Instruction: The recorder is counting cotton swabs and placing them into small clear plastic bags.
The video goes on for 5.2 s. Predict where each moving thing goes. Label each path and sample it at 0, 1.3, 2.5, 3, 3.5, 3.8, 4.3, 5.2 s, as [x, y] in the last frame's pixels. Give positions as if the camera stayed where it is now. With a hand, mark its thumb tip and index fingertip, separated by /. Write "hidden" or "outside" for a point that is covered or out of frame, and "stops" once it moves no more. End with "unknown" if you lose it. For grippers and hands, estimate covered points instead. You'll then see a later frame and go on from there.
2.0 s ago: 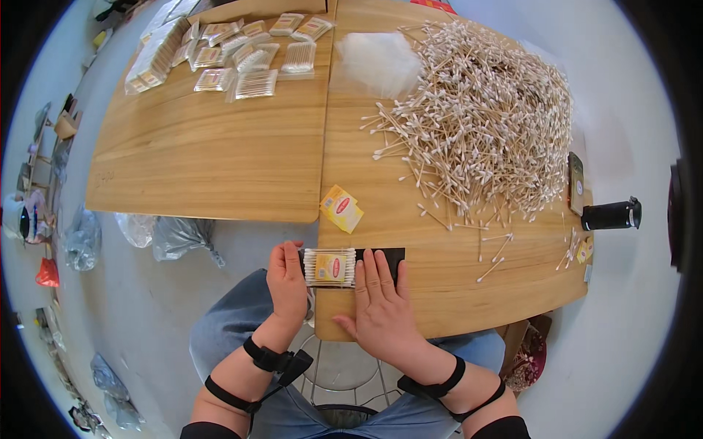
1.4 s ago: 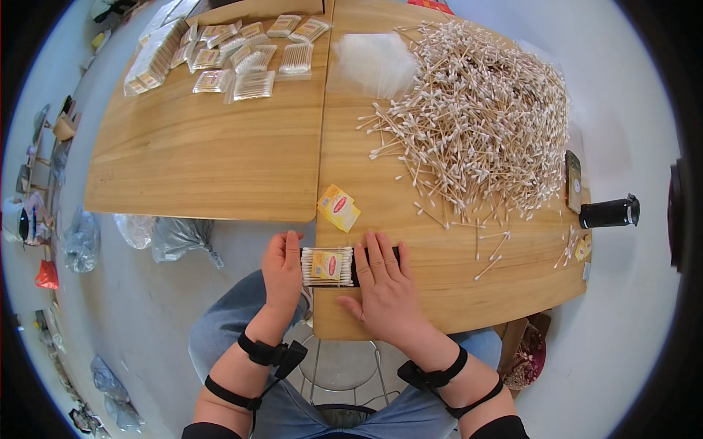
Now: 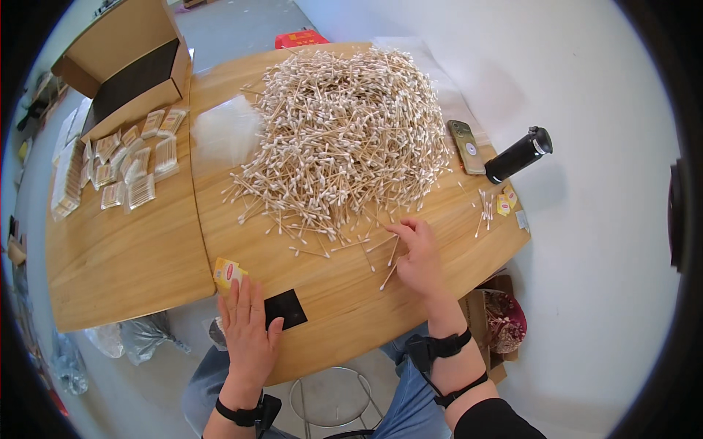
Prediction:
small bunch of cotton swabs: [384, 258] [329, 288] [323, 297] [324, 299] [327, 297] [327, 296] [318, 298] [321, 298]
left hand: [278, 319]/[253, 286] [311, 294]/[309, 288] [308, 291]/[305, 287] [297, 287]/[296, 272] [310, 278]/[301, 254] [308, 295]/[306, 276] [303, 294]/[303, 290] [296, 281]/[293, 269]
right hand: [404, 250]/[394, 229] [348, 278]/[349, 275] [330, 285]/[334, 275] [335, 278]/[340, 274] [334, 262]/[327, 250] [352, 247]/[349, 233] [323, 265]/[328, 258] [331, 275]/[331, 269]

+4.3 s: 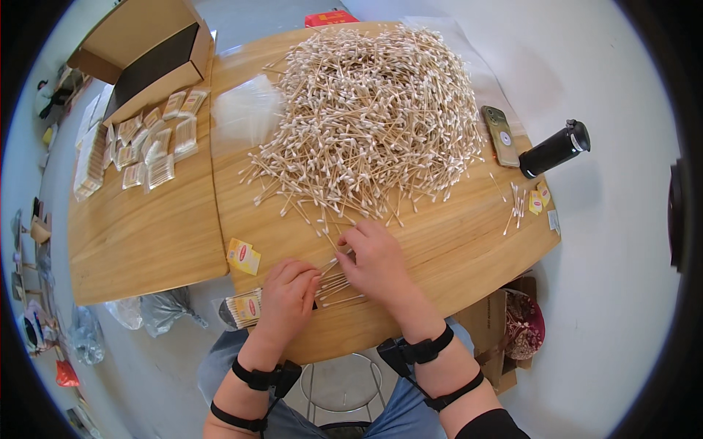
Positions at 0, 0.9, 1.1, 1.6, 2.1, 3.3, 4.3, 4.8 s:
left hand: [318, 280]/[318, 276] [312, 265]/[310, 253] [315, 269]/[315, 259] [326, 281]/[322, 265] [328, 279]/[322, 258] [317, 273]/[316, 251] [301, 271]/[316, 247] [327, 272]/[312, 250]
right hand: [342, 252]/[346, 244] [349, 262]/[349, 256] [356, 239]/[358, 228] [357, 262]/[359, 257] [344, 261]/[350, 252] [361, 264]/[362, 261] [368, 251]/[345, 241] [370, 247]/[370, 233]

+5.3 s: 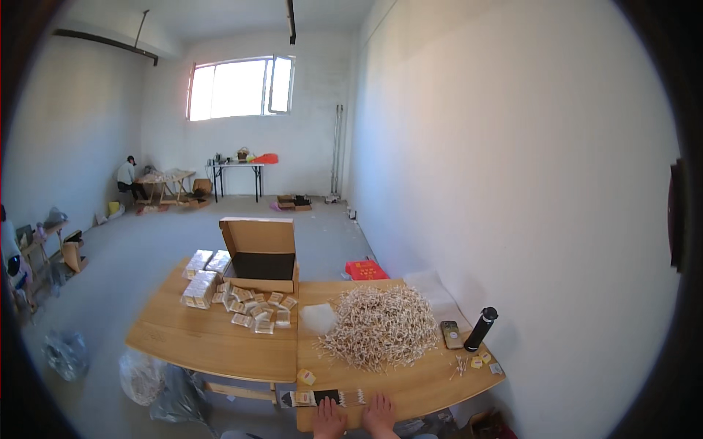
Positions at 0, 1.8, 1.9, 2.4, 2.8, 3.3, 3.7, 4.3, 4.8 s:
right hand: [364, 406]/[376, 396] [361, 404]/[368, 392] [363, 404]/[370, 392] [359, 410]/[365, 390] [349, 412]/[351, 394] [348, 411]/[350, 394] [350, 410]/[352, 395] [363, 409]/[360, 408] [361, 408]/[359, 406]

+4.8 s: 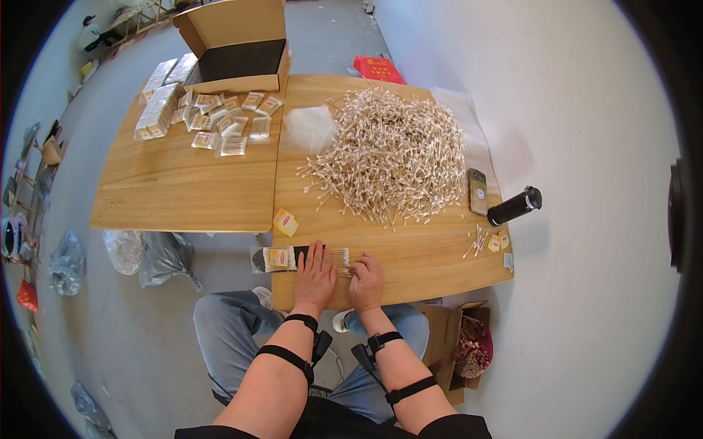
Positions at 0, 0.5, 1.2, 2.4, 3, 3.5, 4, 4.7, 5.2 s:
right hand: [355, 271]/[352, 268] [354, 270]/[351, 265] [354, 271]/[351, 260] [347, 269]/[348, 253] [346, 261]/[349, 251] [354, 249]/[353, 240] [340, 273]/[344, 251] [325, 274]/[327, 250] [326, 272]/[326, 250]

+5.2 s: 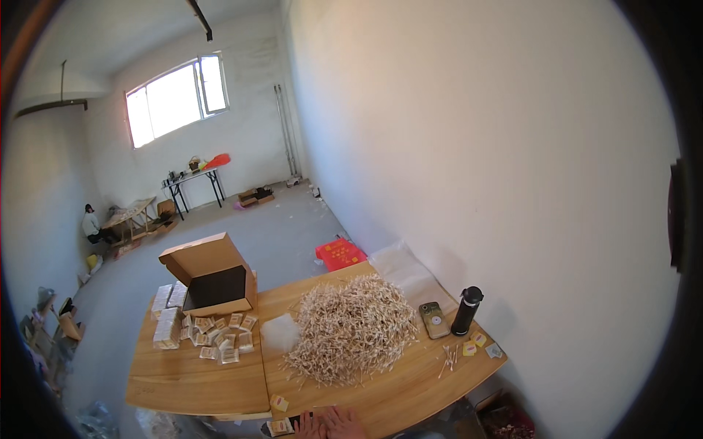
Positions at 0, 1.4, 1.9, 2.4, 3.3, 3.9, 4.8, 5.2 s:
right hand: [327, 429]/[324, 414] [341, 427]/[340, 411] [338, 428]/[336, 414] [336, 427]/[335, 413] [336, 427]/[336, 413] [337, 426]/[336, 411] [330, 428]/[327, 411] [317, 429]/[313, 412]

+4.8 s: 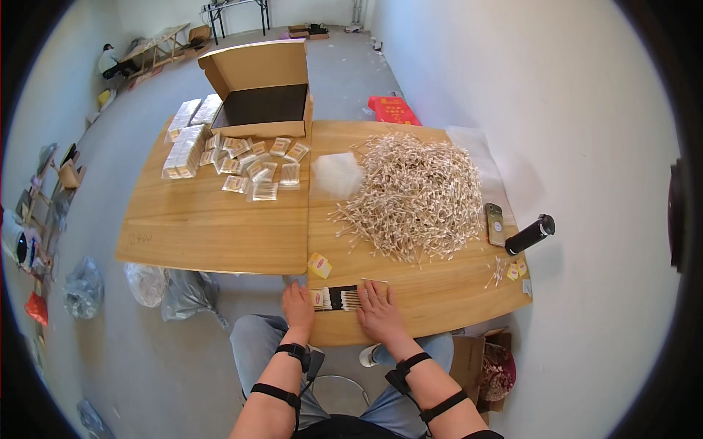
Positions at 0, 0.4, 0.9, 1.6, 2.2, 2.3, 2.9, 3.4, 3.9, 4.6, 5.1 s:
small bunch of cotton swabs: [349, 300] [337, 298] [331, 298] [332, 299] hidden hidden hidden hidden hidden hidden hidden
small bunch of cotton swabs: hidden hidden hidden hidden hidden hidden hidden hidden [394, 280] [388, 287] [387, 298]
left hand: [304, 288]/[296, 280] [306, 288]/[298, 279] [304, 287]/[298, 280] [298, 284]/[299, 296] [293, 283]/[292, 291] [289, 284]/[287, 286] [371, 299]/[367, 279] [371, 304]/[365, 284] stops
right hand: [359, 309]/[361, 287] [346, 307]/[346, 285] [334, 309]/[336, 285] [332, 315]/[342, 285] [318, 313]/[330, 286] [327, 311]/[337, 285] [393, 302]/[400, 282] [390, 286]/[397, 267] [407, 285]/[404, 268] [399, 289]/[400, 284] [399, 298]/[399, 291]

